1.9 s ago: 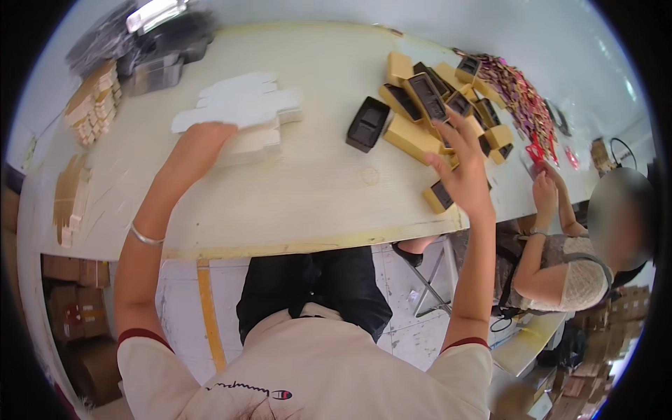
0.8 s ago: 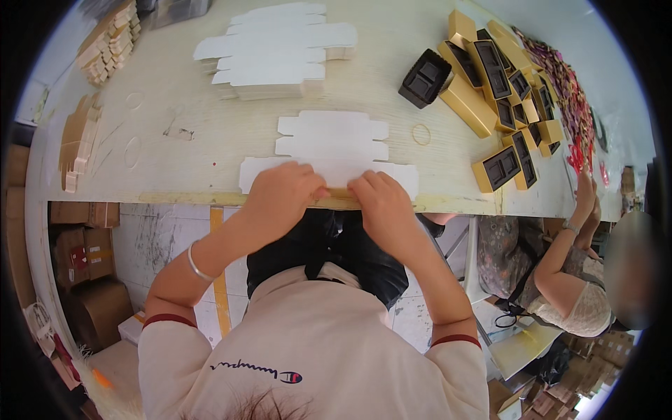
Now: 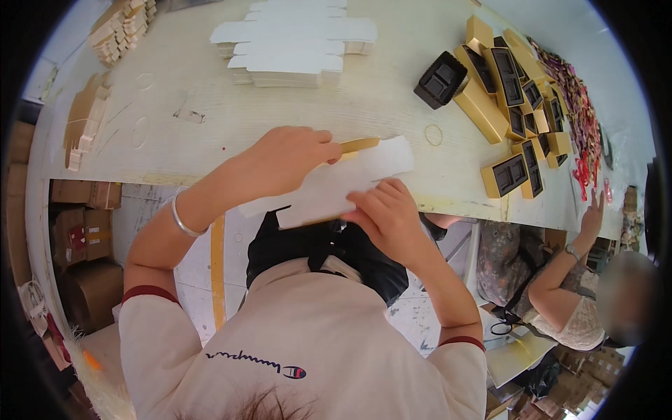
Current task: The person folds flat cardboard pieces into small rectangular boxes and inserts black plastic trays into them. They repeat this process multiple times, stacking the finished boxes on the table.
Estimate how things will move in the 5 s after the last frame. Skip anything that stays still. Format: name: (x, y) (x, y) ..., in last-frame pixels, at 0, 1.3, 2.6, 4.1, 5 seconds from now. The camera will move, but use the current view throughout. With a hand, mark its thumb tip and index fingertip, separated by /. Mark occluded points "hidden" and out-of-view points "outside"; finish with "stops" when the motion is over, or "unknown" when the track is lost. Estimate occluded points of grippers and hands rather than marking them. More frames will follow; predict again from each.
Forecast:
gold and white cardboard box: (328, 184) (359, 168) (358, 146) (357, 161) (357, 150)
left hand: (308, 160)/(325, 162) (319, 217)/(345, 184) (348, 191)/(348, 179) (353, 210)/(360, 186) (342, 197)/(359, 165)
right hand: (350, 215)/(355, 204) (360, 219)/(366, 199) (357, 200)/(362, 179) (370, 198)/(375, 198) (367, 195)/(370, 188)

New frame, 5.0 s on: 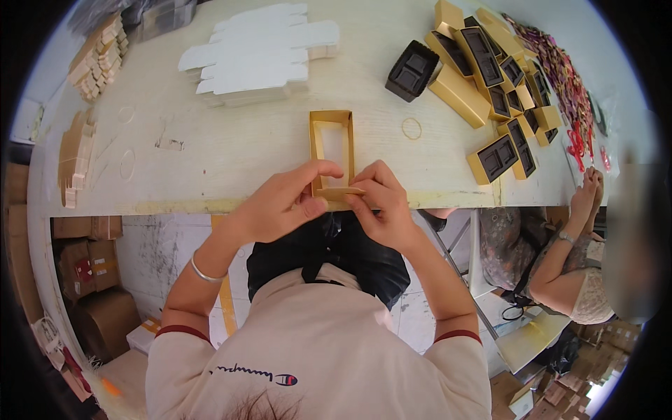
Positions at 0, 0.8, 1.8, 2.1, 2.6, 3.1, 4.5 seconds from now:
gold and white cardboard box: (332, 155) (322, 146) (323, 159) (336, 163) (342, 158) (344, 156) (327, 169)
black plastic tray: (412, 69) (412, 69) (412, 69) (413, 68) (410, 62) (411, 43) (331, 164)
left hand: (323, 205)/(337, 170) (322, 188)/(320, 154) (318, 184)/(332, 146) (308, 142)/(320, 115) (318, 184)/(316, 137) (326, 183)/(319, 134) (333, 212)/(338, 141)
right hand: (349, 199)/(350, 192) (333, 198)/(332, 174) (339, 209)/(335, 202) (401, 102)/(408, 90) (417, 93)/(419, 86) (424, 74)/(435, 73) (367, 194)/(349, 177)

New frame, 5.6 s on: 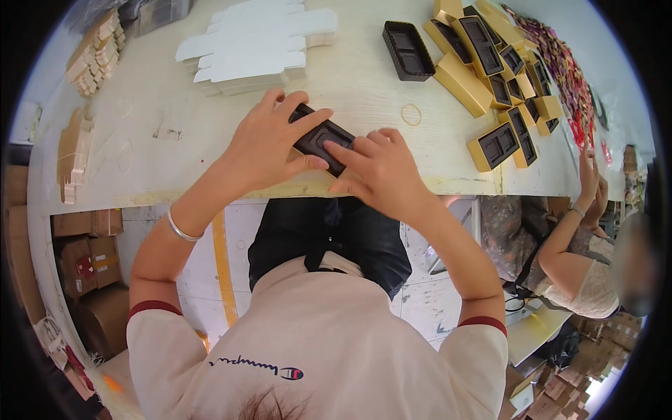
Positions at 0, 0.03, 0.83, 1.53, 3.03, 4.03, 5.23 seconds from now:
gold and white cardboard box: (321, 144) (321, 143) (317, 153) (475, 39) (474, 48) stops
black plastic tray: (323, 140) (323, 139) (317, 146) (480, 35) (478, 46) stops
gold and white cardboard box: hidden hidden (252, 36) (247, 26) (323, 165) (78, 191) (316, 152)
gold and white cardboard box: hidden hidden hidden hidden (322, 117) (280, 19) (251, 33)
left hand: (312, 157)/(329, 113) (311, 155)/(328, 112) (282, 169)/(293, 120) (231, 67)/(238, 54) (290, 166)/(284, 170) (95, 234)/(92, 236) (298, 198)/(298, 189)
right hand: (335, 179)/(332, 146) (334, 181)/(332, 147) (333, 182)/(329, 146) (459, 74)/(470, 42) (361, 186)/(385, 165) (394, 87)/(374, 72) (339, 206)/(337, 190)

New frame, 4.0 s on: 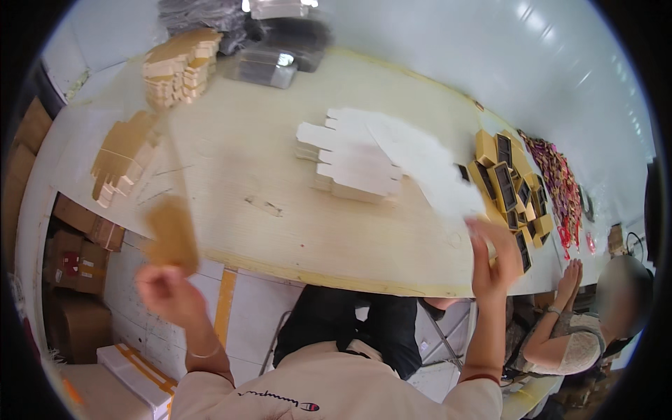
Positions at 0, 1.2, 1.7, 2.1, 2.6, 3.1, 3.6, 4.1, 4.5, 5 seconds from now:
gold and white cardboard box: (170, 215) (394, 259) (393, 254) (404, 264) (404, 287) (403, 259) (400, 272) (400, 254) (401, 257) (407, 243)
gold and white cardboard box: (425, 168) (359, 143) stops
left hand: (169, 268)/(162, 267) (372, 291)/(377, 284) (372, 276)/(381, 271) (393, 317)/(388, 283) (396, 259)/(395, 258) (390, 266)/(395, 251) (383, 280)/(387, 272) (382, 280)/(379, 266) (367, 294)/(385, 268) (393, 277)/(393, 270)
right hand: (477, 233)/(475, 227) (398, 300)/(401, 289) (404, 287)/(404, 277) (419, 300)/(418, 270) (404, 315)/(409, 298) (407, 271)/(413, 262) (404, 301)/(405, 288) (417, 267)/(415, 257) (397, 293)/(404, 281) (398, 278)/(401, 275)

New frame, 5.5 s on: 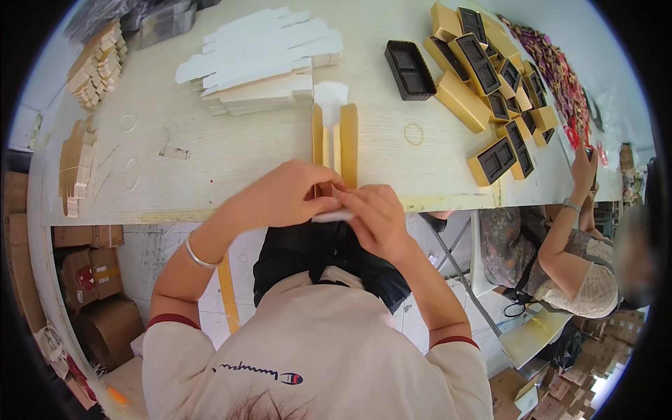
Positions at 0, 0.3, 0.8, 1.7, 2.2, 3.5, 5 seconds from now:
gold and white cardboard box: (334, 152) (334, 150) (339, 153) (347, 173) (344, 169) (337, 148) (329, 162)
black plastic tray: (410, 69) (410, 69) (410, 69) (410, 69) (410, 69) (410, 69) (426, 40)
left hand: (336, 202)/(336, 191) (327, 182)/(330, 169) (323, 204)/(327, 196) (334, 221)/(332, 195) (337, 206)/(333, 196) (328, 187)/(329, 156) (299, 186)/(308, 133)
right hand: (348, 216)/(341, 192) (344, 189)/(347, 171) (344, 210)/(337, 195) (383, 213)/(363, 199) (354, 206)/(361, 206) (343, 196)/(344, 171) (460, 55)/(453, 65)

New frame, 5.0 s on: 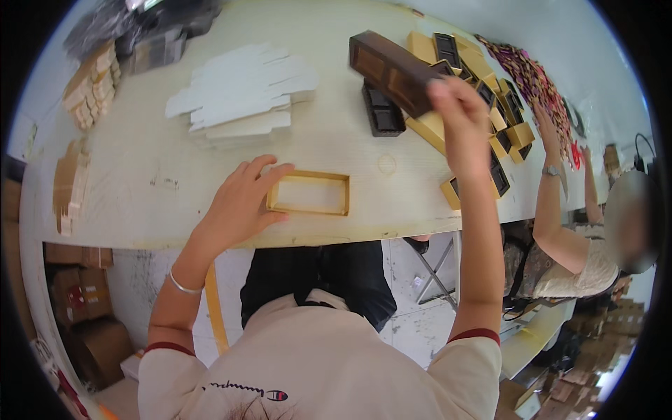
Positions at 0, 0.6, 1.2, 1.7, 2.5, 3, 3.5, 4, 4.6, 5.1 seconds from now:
gold and white cardboard box: (309, 193) (320, 208) (310, 200) (308, 209) (464, 86) (441, 97) stops
gold and white cardboard box: (242, 86) (242, 86) (242, 86) (242, 86) (242, 86) (299, 139) (303, 184) (307, 193) (300, 231) (306, 215)
black plastic tray: (397, 73) (320, 203) (312, 196) (308, 205) (468, 81) (444, 93) stops
left hand: (281, 217)/(289, 167) (290, 225)/(298, 172) (312, 240)/(318, 174) (282, 227)/(299, 177) (251, 168)/(249, 134) (272, 201)/(282, 191) (304, 221)/(304, 208) (301, 220)/(299, 210) (282, 208)/(288, 200) (303, 196)/(304, 197)
right hand: (426, 88)/(422, 98) (356, 203)/(357, 179) (332, 236)/(326, 205) (318, 242)/(316, 213) (476, 115)/(489, 85) (363, 237)/(365, 218) (329, 243)/(325, 224) (335, 221)/(330, 216) (348, 275)/(334, 257) (317, 247)/(322, 238)

